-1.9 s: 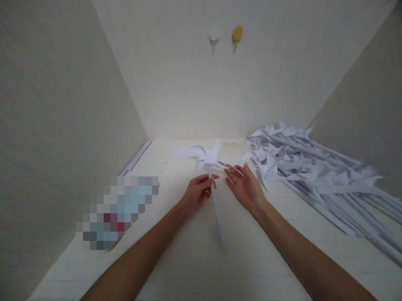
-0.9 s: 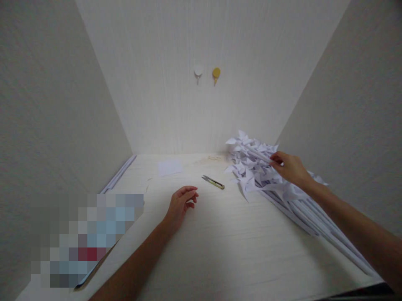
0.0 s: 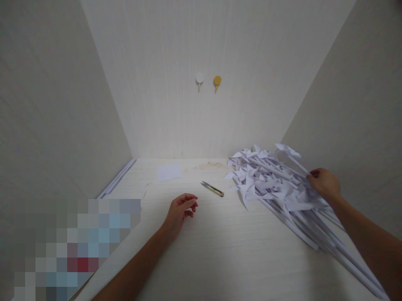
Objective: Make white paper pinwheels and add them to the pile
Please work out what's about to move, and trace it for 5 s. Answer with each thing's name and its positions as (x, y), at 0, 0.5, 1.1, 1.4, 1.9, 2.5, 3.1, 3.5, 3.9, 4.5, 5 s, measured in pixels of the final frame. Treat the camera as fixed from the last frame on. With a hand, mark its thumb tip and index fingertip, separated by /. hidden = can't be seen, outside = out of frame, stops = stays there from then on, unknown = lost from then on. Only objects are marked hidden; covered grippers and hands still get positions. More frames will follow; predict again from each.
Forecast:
white paper pinwheel: (303, 169) (308, 181) (298, 181) (298, 181) hidden hidden hidden hidden hidden hidden hidden
white paper square: (169, 172) (169, 172) (169, 172) (171, 172) (174, 172) (170, 170) (195, 194) (194, 211) (194, 221) (197, 200) (196, 199)
left hand: (197, 200)/(197, 200) (198, 201)/(197, 201) (196, 197)/(196, 198) (178, 178)/(178, 175) (173, 176)/(171, 179) (173, 177)/(174, 177) (188, 189)/(173, 195) (189, 207)/(185, 211) (187, 215)/(183, 202) (186, 210)/(185, 206) (184, 205)/(183, 208)
right hand: (308, 176)/(306, 176) (318, 188)/(320, 189) (250, 186)/(246, 187) (210, 212)/(204, 219) (209, 212)/(208, 218) (207, 212)/(206, 219) (210, 199)/(210, 190) (209, 202)/(207, 190) (211, 219)/(203, 204) (208, 205)/(210, 204) (208, 203)/(210, 208)

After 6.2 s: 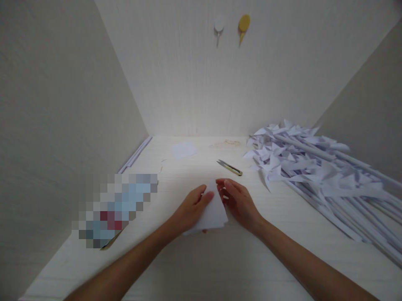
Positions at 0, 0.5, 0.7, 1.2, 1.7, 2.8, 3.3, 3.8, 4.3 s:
white paper square: (212, 213) (216, 221) (217, 221) (218, 223) (221, 223) (206, 189) (203, 188) (199, 189) (195, 191)
left hand: (218, 192)/(213, 198) (220, 202)/(216, 208) (218, 204)/(213, 209) (219, 206)/(213, 208) (219, 197)/(216, 213) (191, 172)/(195, 172) (189, 170)/(192, 172) (186, 169)/(188, 173) (186, 169)/(186, 174)
right hand: (224, 182)/(217, 183) (217, 190)/(217, 196) (217, 191)/(217, 199) (218, 192)/(218, 199) (218, 190)/(227, 201) (222, 183)/(225, 188) (219, 186)/(223, 191) (216, 189)/(220, 194) (213, 195)/(222, 202)

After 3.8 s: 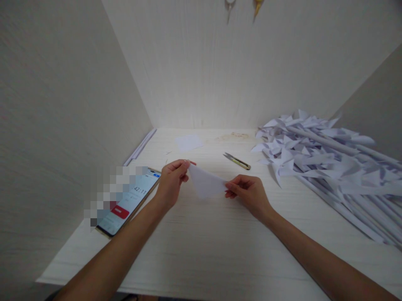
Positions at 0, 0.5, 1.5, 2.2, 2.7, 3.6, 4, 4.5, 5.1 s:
white paper square: (206, 183) (202, 185) (216, 203) (224, 167) (211, 171) (218, 189) (213, 190) (215, 194) (215, 195)
left hand: (193, 162)/(194, 166) (192, 162)/(193, 167) (215, 176)/(210, 183) (207, 166)/(204, 169) (218, 179)/(217, 185) (221, 185)/(222, 189) (217, 181)/(213, 180) (220, 181)/(218, 177) (219, 177)/(218, 179)
right hand: (224, 183)/(228, 189) (220, 190)/(230, 197) (220, 189)/(229, 201) (234, 181)/(236, 195) (234, 175)/(231, 180) (222, 188)/(222, 190) (222, 190)/(221, 189) (220, 189)/(223, 198) (221, 189)/(220, 195)

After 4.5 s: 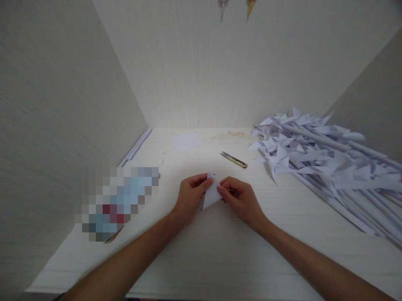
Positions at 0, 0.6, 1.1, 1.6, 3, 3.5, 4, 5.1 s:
white paper square: (211, 193) (211, 194) (207, 192) (213, 184) (213, 186) (211, 183) (205, 181) (197, 175)
metal thread snips: (234, 160) (234, 160) (234, 160) (234, 160) (234, 160) (234, 160) (234, 160) (219, 179)
left hand: (217, 180)/(214, 176) (215, 176)/(215, 178) (210, 172)/(211, 175) (210, 171)/(211, 172) (202, 170)/(205, 170) (198, 167)/(202, 167) (216, 176)/(219, 182) (208, 174)/(209, 181)
right hand: (217, 188)/(220, 197) (217, 188)/(217, 194) (214, 189)/(222, 198) (218, 183)/(219, 180) (211, 191)/(222, 206) (209, 196)/(213, 208) (209, 198)/(225, 212) (217, 173)/(212, 184)

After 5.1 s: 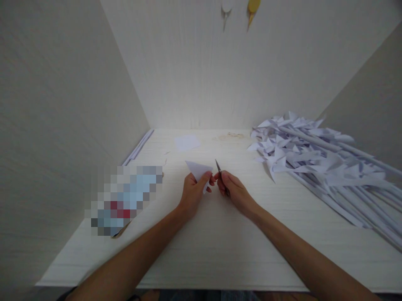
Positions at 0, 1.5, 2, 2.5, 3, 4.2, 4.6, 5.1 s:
white paper square: (201, 173) (201, 175) (201, 175) (203, 175) (213, 180) (207, 188) (211, 188) (212, 187)
metal thread snips: (222, 177) (216, 179) (217, 180) (229, 174) (232, 173) (221, 178) (223, 174) (224, 175)
left hand: (212, 172)/(212, 179) (212, 174)/(212, 175) (213, 175)/(213, 175) (216, 175)/(216, 179) (206, 170)/(216, 182) (197, 162)/(198, 179) (198, 164)/(204, 181) (216, 181)/(213, 187)
right hand: (221, 171)/(215, 182) (216, 175)/(216, 188) (216, 176)/(218, 191) (222, 171)/(220, 177) (221, 172)/(225, 180) (212, 185)/(216, 187) (215, 182)/(218, 185) (216, 184)/(220, 187)

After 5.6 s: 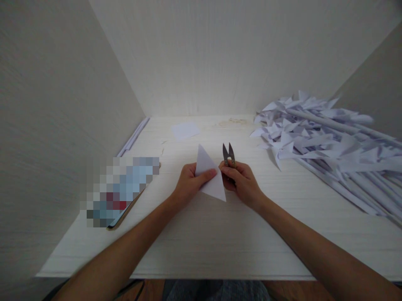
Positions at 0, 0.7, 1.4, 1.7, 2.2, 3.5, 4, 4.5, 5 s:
white paper square: (210, 175) (210, 175) (209, 164) (199, 160) (201, 162) stops
metal thread snips: (229, 161) (231, 158) (237, 160) (223, 170) stops
left hand: (218, 171)/(212, 177) (213, 164)/(210, 177) (223, 170)/(220, 180) (211, 161)/(211, 172) (212, 162)/(213, 178) stops
right hand: (220, 168)/(222, 178) (218, 175)/(219, 171) (219, 166)/(224, 174) (222, 161)/(216, 177) (225, 163)/(220, 184) (224, 162)/(221, 187) stops

